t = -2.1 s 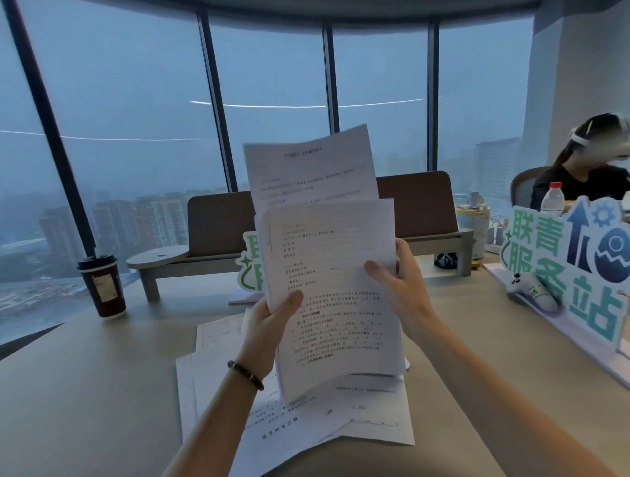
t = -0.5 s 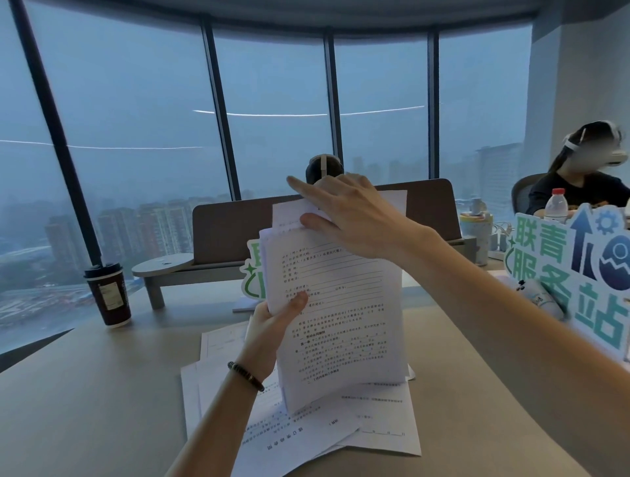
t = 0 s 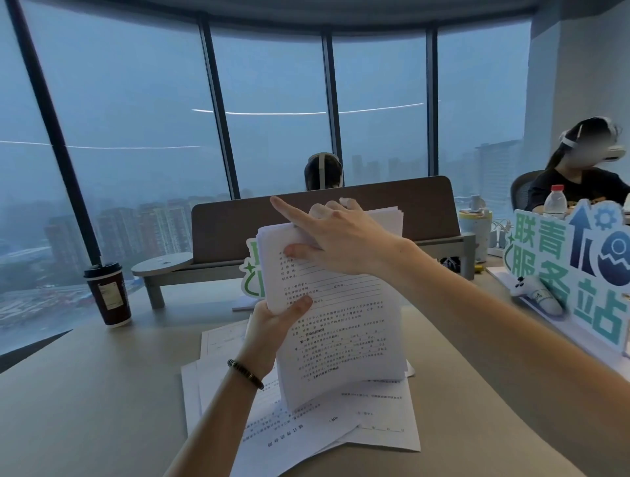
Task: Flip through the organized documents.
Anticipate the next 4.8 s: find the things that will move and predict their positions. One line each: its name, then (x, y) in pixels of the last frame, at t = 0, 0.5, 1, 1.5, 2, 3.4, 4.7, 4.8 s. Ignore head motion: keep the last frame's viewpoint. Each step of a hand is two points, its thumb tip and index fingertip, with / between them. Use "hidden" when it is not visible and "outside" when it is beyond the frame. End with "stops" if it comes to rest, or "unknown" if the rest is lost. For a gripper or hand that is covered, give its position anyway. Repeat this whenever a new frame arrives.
thick stack of printed documents: (337, 307) (333, 301) (327, 298) (315, 298) (309, 325) (278, 363) (282, 357) (283, 358)
text sheets with signature lines: (384, 413) (384, 413) (384, 413) (384, 413) (384, 413) (378, 326) (362, 351) (362, 342)
left hand: (309, 301)/(309, 296) (310, 303)/(308, 294) (306, 313)/(305, 304) (297, 313)/(293, 303) (280, 316)/(285, 322) (249, 355)/(249, 364) (273, 351)/(273, 363) (274, 352)/(275, 363)
right hand: (288, 247)/(278, 195) (369, 275)/(366, 280) (361, 302)/(372, 310) (353, 310)/(356, 297) (365, 303)/(363, 313) (387, 311)/(385, 304) (391, 322)/(394, 326) (388, 312)/(391, 316)

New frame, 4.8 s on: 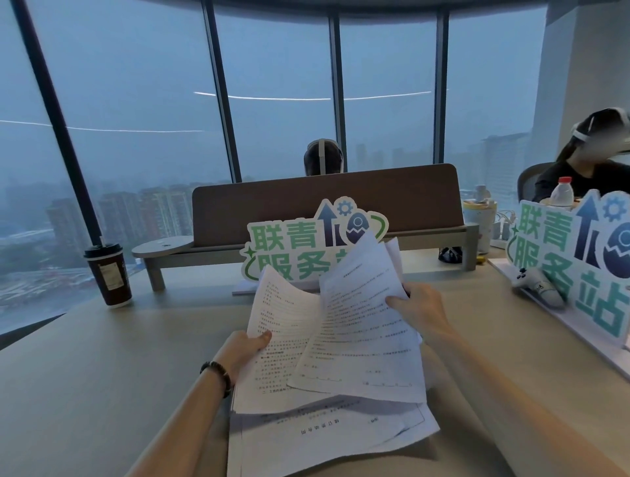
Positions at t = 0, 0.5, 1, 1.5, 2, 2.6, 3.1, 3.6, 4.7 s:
thick stack of printed documents: (282, 341) (284, 354) (264, 321) (272, 341) (262, 325) (314, 327) (329, 276) (321, 280) (326, 286)
text sheets with signature lines: (361, 327) (346, 259) (345, 313) (343, 268) (339, 316) (323, 332) (332, 278) (322, 285) (321, 289)
left hand: (273, 335)/(273, 346) (273, 332)/(269, 346) (269, 316)/(279, 324) (271, 324)/(275, 336) (266, 301)/(277, 312) (284, 323)/(291, 320) (291, 287)/(300, 281) (291, 295)/(294, 291) (302, 306)/(305, 299)
right hand: (388, 298)/(391, 303) (361, 214)/(377, 209) (373, 288)/(376, 289) (358, 222)/(354, 222) (363, 293)/(370, 290) (352, 313)/(352, 303) (373, 263)/(371, 258) (365, 287)/(371, 275) (286, 214)/(288, 167)

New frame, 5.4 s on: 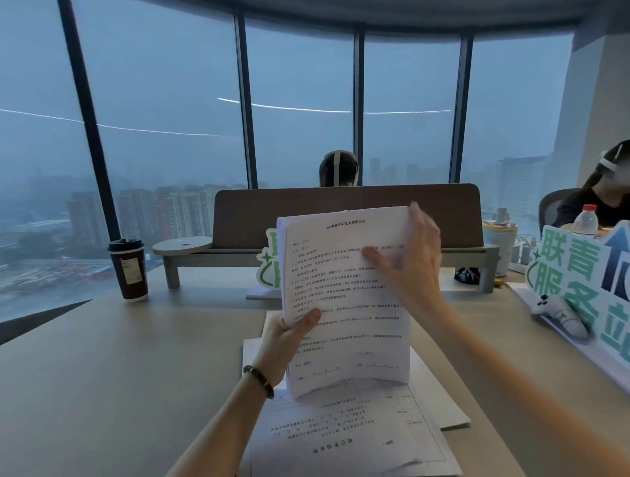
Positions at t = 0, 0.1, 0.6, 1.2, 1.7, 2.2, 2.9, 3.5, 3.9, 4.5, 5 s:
thick stack of printed documents: (345, 298) (346, 297) (336, 307) (307, 347) (309, 333) (308, 337) (314, 346) (287, 331) (327, 340) (341, 295) (350, 304)
text sheets with signature lines: (348, 298) (348, 297) (339, 307) (309, 345) (310, 331) (310, 335) (315, 344) hidden hidden hidden hidden
form sheets with printed tables: (421, 428) (421, 428) (421, 428) (408, 390) (413, 368) (413, 353) (414, 315) (375, 339) (351, 343) (349, 300) (356, 310)
left hand: (317, 313)/(322, 310) (317, 312)/(322, 308) (310, 310)/(317, 310) (279, 343)/(278, 350) (282, 329)/(285, 334) (280, 331)/(284, 335) (291, 341)/(290, 346) (293, 313)/(306, 324) (316, 320)/(315, 322) (305, 295)/(308, 288) (314, 306)/(318, 299)
right hand: (365, 247)/(411, 205) (375, 273)/(402, 255) (370, 300)/(379, 300) (386, 347)/(399, 329) (389, 367)/(401, 333) (395, 339)/(403, 338) (383, 276)/(381, 280) (391, 303)/(395, 303) (374, 323)/(372, 326) (385, 287)/(382, 277) (388, 260)/(416, 225)

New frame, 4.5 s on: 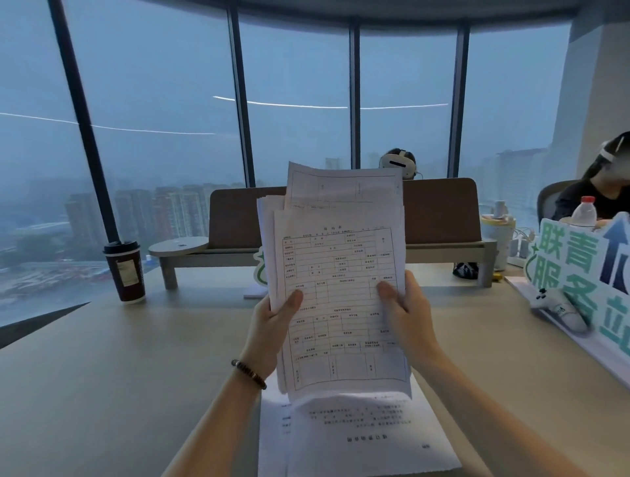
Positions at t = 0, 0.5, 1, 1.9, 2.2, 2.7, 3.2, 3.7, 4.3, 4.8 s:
thick stack of printed documents: (337, 293) (345, 302) (345, 296) (343, 302) (345, 304) (342, 299) (344, 301) (346, 305) (334, 296) (316, 309)
form sheets with printed tables: (342, 300) (347, 310) (349, 300) (345, 307) (345, 306) (345, 304) (346, 305) (347, 311) (334, 300) (318, 311)
left hand: (300, 294)/(304, 287) (309, 305)/(314, 298) (308, 301)/(312, 294) (307, 298)/(316, 295) (315, 305)/(318, 297) (312, 303)/(316, 298) (311, 303)/(318, 298) (311, 296)/(317, 294) (306, 299)/(307, 296) (288, 309)/(291, 307)
right hand: (381, 284)/(378, 275) (383, 257)/(411, 222) (381, 236)/(419, 195) (346, 227)/(334, 184) (325, 239)/(309, 197) (386, 254)/(414, 235) (413, 260)/(374, 266) (411, 262)/(373, 263) (366, 292)/(372, 287) (377, 289)/(370, 305)

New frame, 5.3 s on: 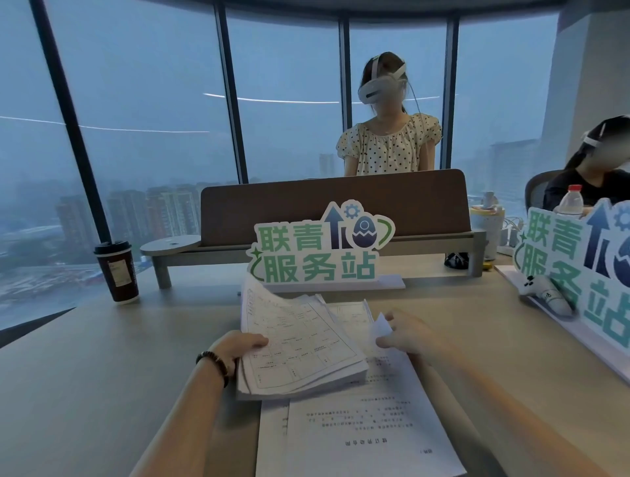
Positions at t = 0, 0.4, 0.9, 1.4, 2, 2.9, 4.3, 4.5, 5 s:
thick stack of printed documents: (297, 342) (302, 344) (293, 336) (296, 342) (281, 346) (315, 345) (339, 360) stops
form sheets with printed tables: (298, 340) (303, 341) (294, 332) (298, 341) (283, 346) hidden hidden hidden hidden
printed sheets with bold title: (364, 393) (363, 393) (364, 376) (394, 307) (374, 281) (335, 340) (340, 353) (339, 356) (336, 357)
left hand: (267, 345)/(269, 343) (268, 346)/(272, 341) (265, 333)/(269, 332) (272, 343)/(270, 338) (276, 341)/(275, 338) (288, 335)/(281, 343) (281, 315)/(301, 330) (283, 326)/(297, 333) (286, 328)/(297, 336)
right hand: (376, 342)/(388, 317) (372, 353)/(383, 325) (376, 340)/(383, 338) (370, 252)/(370, 256) (398, 222)/(380, 233) (358, 322)/(360, 320) (373, 314)/(376, 325) (372, 321)/(375, 320) (372, 325)/(371, 323)

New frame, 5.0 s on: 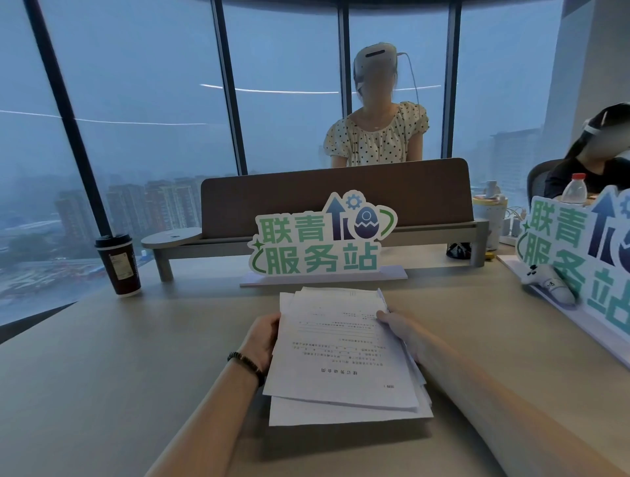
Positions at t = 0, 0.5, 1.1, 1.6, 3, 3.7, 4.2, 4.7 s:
thick stack of printed documents: (341, 354) (342, 354) (343, 343) (339, 265) (341, 276) (345, 279) stops
printed sheets with bold title: (340, 347) (341, 349) (343, 340) (342, 267) (341, 279) (345, 284) stops
left hand: (289, 319)/(301, 327) (307, 328)/(314, 333) (309, 334)/(313, 311) (303, 272)/(292, 245) (309, 284)/(315, 281) stops
right hand: (375, 315)/(374, 313) (367, 316)/(366, 324) (370, 309)/(369, 308) (384, 247)/(383, 239) (305, 212)/(294, 170) (386, 200)/(417, 168) (407, 246)/(403, 256) (402, 217)/(405, 216)

